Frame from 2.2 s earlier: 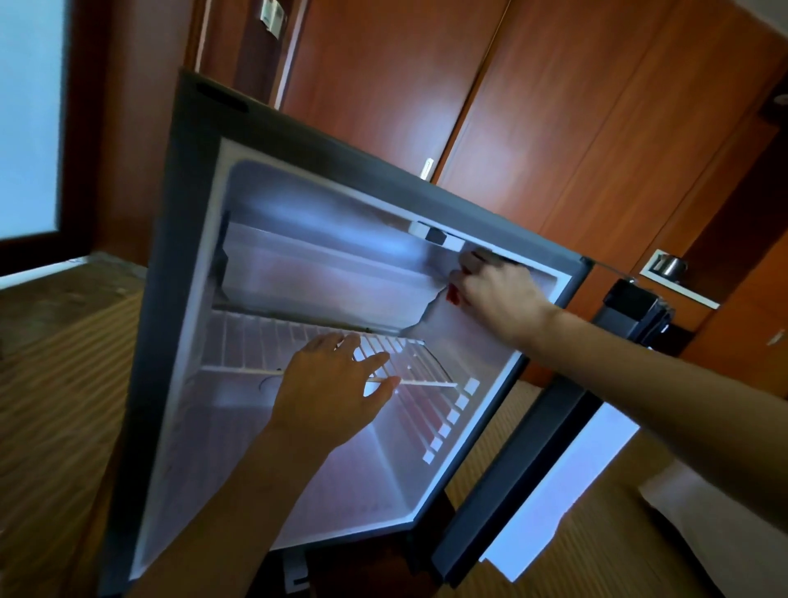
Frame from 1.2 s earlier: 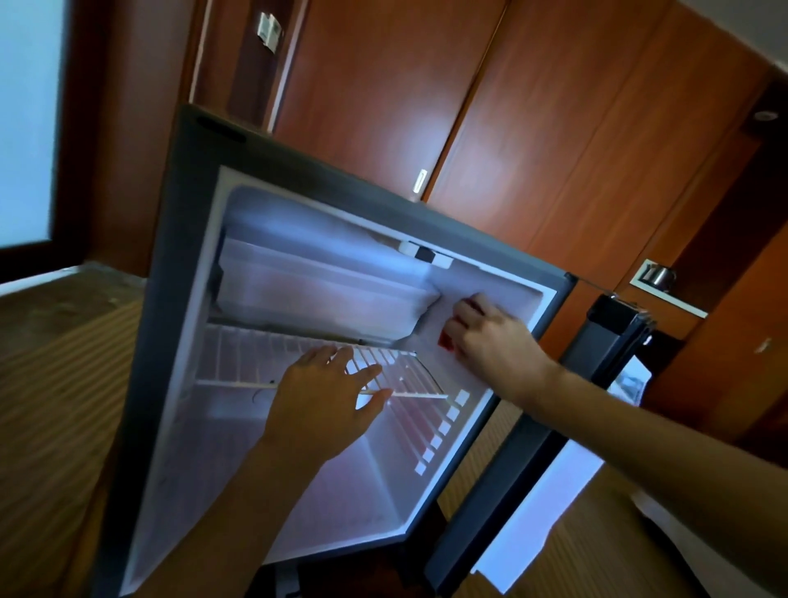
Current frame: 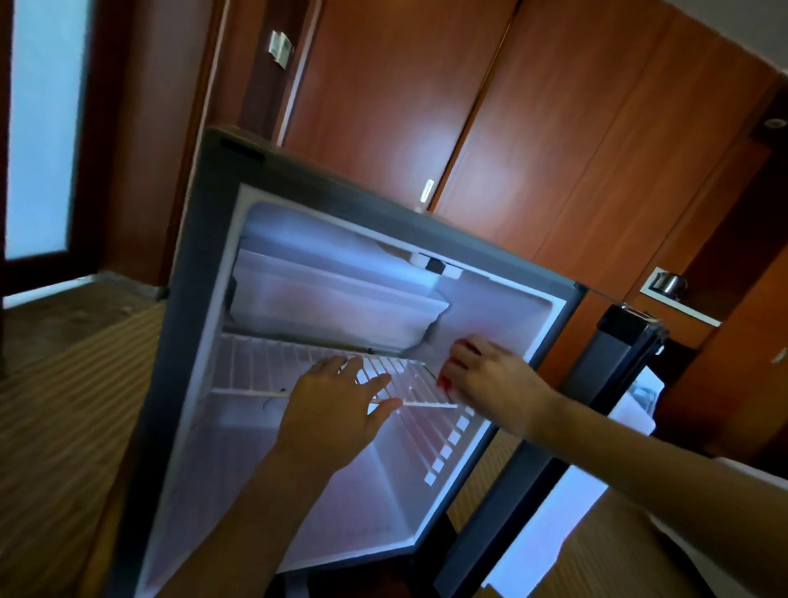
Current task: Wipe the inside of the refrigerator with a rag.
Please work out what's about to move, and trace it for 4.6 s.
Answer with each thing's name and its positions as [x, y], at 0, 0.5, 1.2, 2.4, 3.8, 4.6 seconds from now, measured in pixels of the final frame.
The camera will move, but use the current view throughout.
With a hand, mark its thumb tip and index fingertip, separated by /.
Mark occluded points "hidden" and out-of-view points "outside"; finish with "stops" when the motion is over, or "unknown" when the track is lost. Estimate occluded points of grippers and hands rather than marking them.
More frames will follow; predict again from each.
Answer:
red rag: [446, 381] [446, 370] [446, 354] [441, 332] [452, 363] [462, 335]
left hand: [385, 411]/[370, 393] [397, 400]/[375, 396] [392, 404]/[374, 396] [388, 411]/[373, 395] stops
right hand: [454, 377]/[450, 368] [460, 375]/[457, 365] [458, 377]/[461, 364] [441, 327]/[434, 308] [453, 364]/[450, 352] [477, 328]/[469, 318]

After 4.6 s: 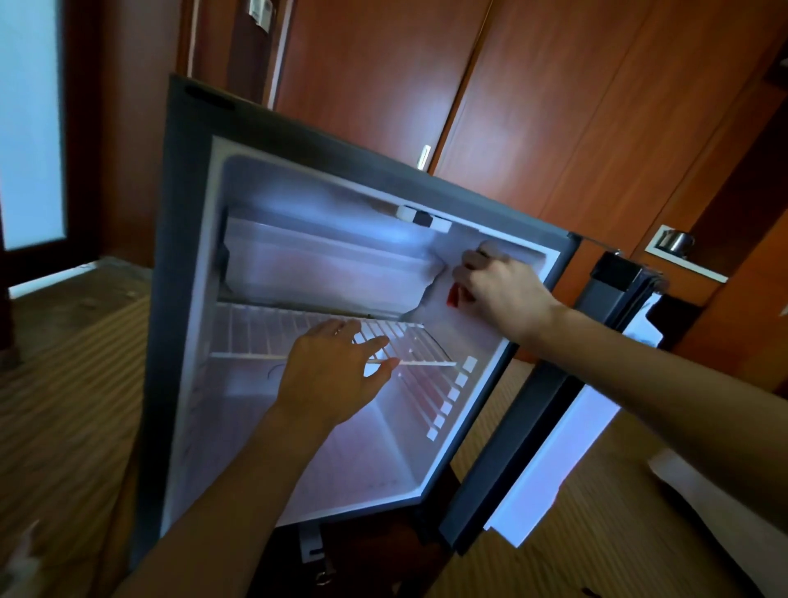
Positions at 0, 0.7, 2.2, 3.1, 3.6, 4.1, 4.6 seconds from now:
red rag: [457, 293] [444, 346] [325, 462] [400, 450] [407, 440] [396, 439] [399, 442]
left hand: [386, 371]/[372, 358] [394, 357]/[389, 334] [305, 485]/[283, 443] stops
right hand: [471, 286]/[464, 277] [441, 338]/[432, 324] [322, 478]/[315, 463] [392, 452]/[398, 432] [409, 442]/[408, 416] [400, 444]/[409, 431] [426, 457]/[421, 443]

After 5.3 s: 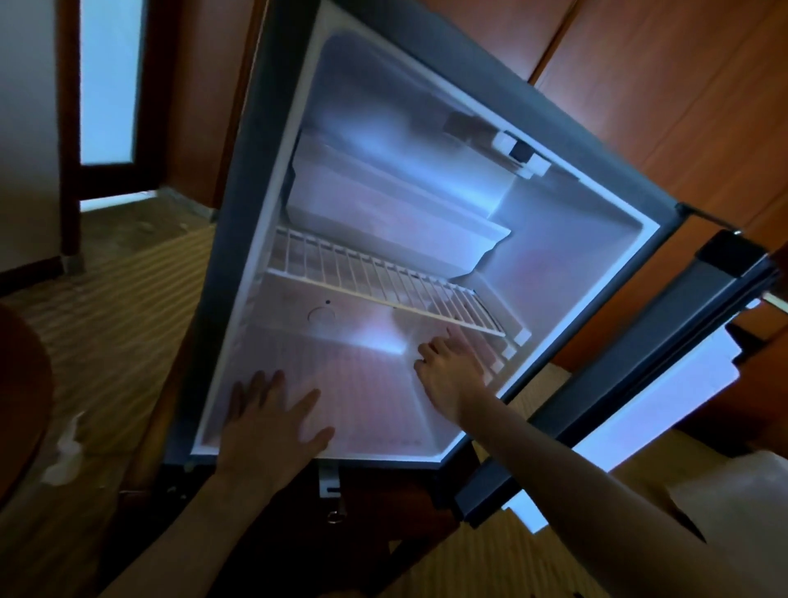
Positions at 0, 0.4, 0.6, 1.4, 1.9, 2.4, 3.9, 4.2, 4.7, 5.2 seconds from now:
red rag: [432, 403] [434, 401] [434, 398] [443, 405] [446, 410] [462, 404] [463, 414] [438, 371] [451, 390] [458, 409]
right hand: [435, 378]/[431, 371] [427, 385]/[433, 376] [434, 385]/[436, 378] [439, 392]/[439, 378] [441, 400]/[442, 384] [468, 393]/[469, 380] [463, 400]/[459, 383] [443, 354]/[437, 343] [463, 392]/[455, 372] [477, 411]/[464, 391]

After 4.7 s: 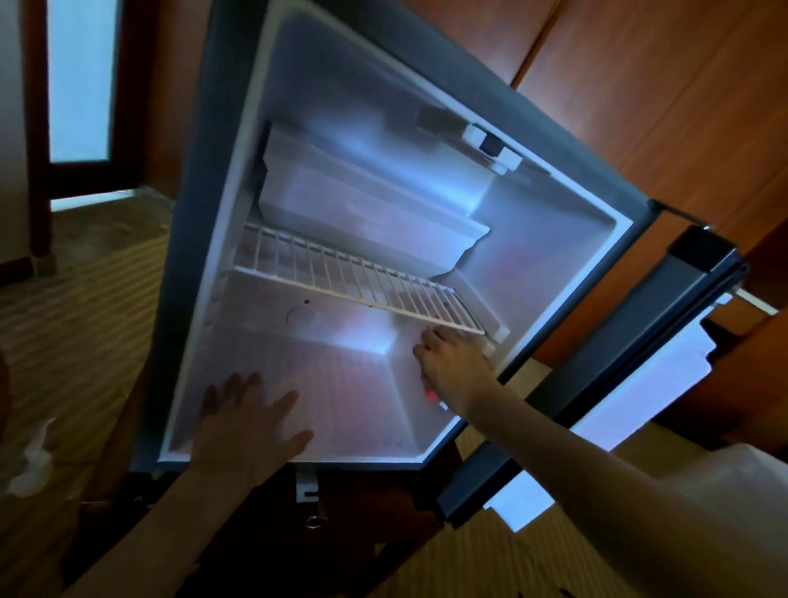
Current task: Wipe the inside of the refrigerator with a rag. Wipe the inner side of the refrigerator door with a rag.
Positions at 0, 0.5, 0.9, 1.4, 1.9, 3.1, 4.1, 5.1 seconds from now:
red rag: [430, 390] [436, 409] [416, 373] [440, 411] [327, 407] [336, 376] [448, 483] [448, 483]
refrigerator door: [603, 385] [603, 385] [603, 385] [603, 385] [603, 385] [603, 385] [676, 408] [784, 526]
left hand: [310, 427]/[295, 383] [309, 428]/[292, 385] [309, 427]/[292, 384] [311, 427]/[296, 385] [312, 429]/[296, 387] [309, 432]/[293, 387] [615, 503]/[578, 398] [613, 458]/[572, 372]
right hand: [443, 391]/[436, 371] [457, 410]/[444, 390] [425, 353]/[416, 343] [447, 404]/[438, 386] [316, 405]/[316, 402] [327, 376]/[338, 363] [571, 479]/[573, 471] [566, 507]/[564, 494]

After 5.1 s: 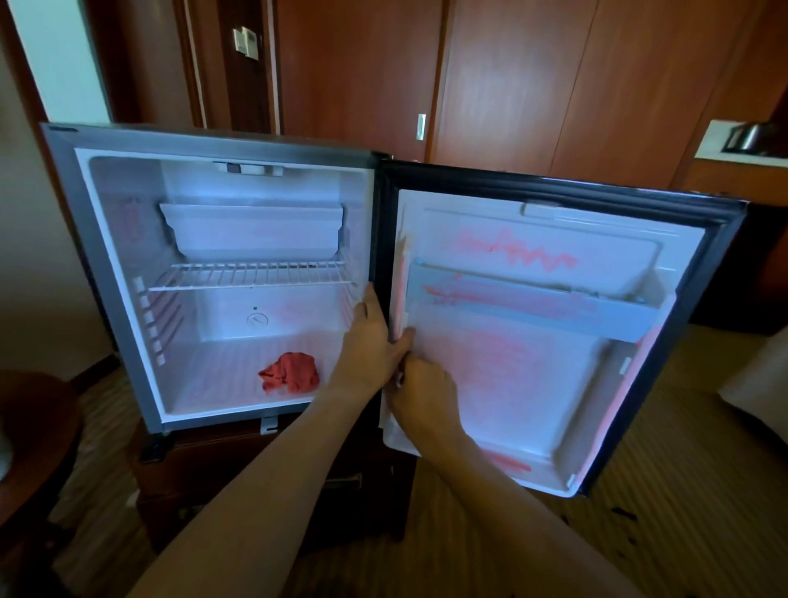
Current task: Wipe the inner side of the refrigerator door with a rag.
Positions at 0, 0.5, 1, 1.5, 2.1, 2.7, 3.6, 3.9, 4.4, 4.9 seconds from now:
red rag: [291, 372] [286, 370] [259, 372] [257, 384] [447, 304] [511, 268] [451, 316] [549, 322] [567, 333] [550, 333]
refrigerator door: [536, 333] [505, 324] [505, 324] [505, 324] [528, 339] [514, 325] [509, 326] [514, 325] [518, 324] [510, 327]
left hand: [414, 329]/[372, 281] [281, 377]/[274, 361] [247, 393]/[232, 368] [231, 391]/[226, 363] [410, 315]/[410, 237] [421, 302]/[417, 270] [423, 301]/[422, 269] [418, 307]/[413, 273] stops
right hand: [389, 370]/[399, 365] [306, 411]/[315, 391] [253, 375]/[269, 373] [265, 382]/[264, 384] [458, 301]/[449, 295] [505, 284]/[516, 266] [445, 295]/[443, 276] [541, 312]/[545, 297] [569, 321]/[573, 303] [570, 325]/[571, 311]

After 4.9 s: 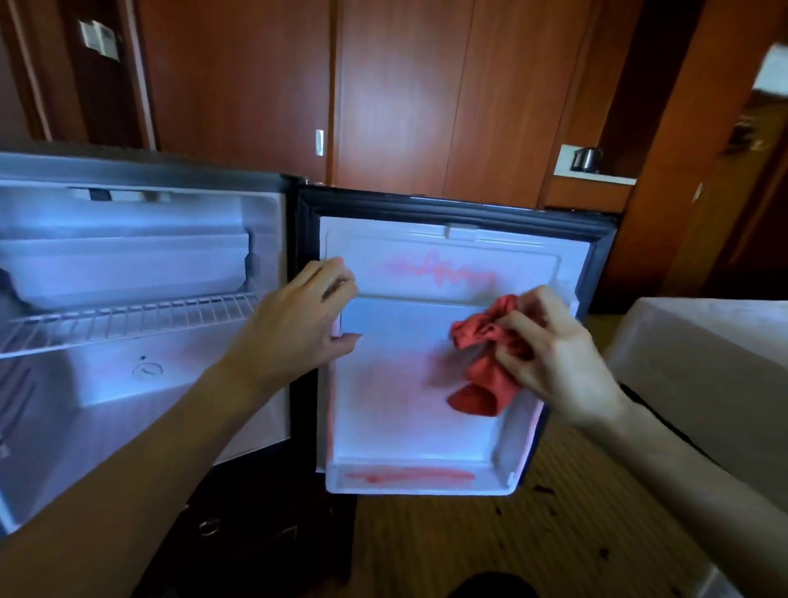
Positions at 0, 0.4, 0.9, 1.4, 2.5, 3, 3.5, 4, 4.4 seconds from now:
red rag: [489, 355] [363, 342] [511, 245] [494, 283] [399, 266] [444, 269] [500, 282] [402, 276] [439, 279]
left hand: [350, 340]/[340, 304] [349, 339]/[346, 300] [346, 342]/[337, 307] [343, 343]/[333, 305] [374, 329]/[369, 300] [375, 330]/[367, 301] [374, 330]/[362, 304] [369, 325]/[365, 299] [368, 323]/[362, 301]
right hand: [501, 342]/[500, 328] [377, 331]/[376, 312] [517, 224]/[520, 206] [507, 294]/[503, 267] [393, 273]/[399, 262] [433, 279]/[436, 267] [487, 281]/[493, 275] [395, 274]/[397, 261] [439, 283]/[437, 273]

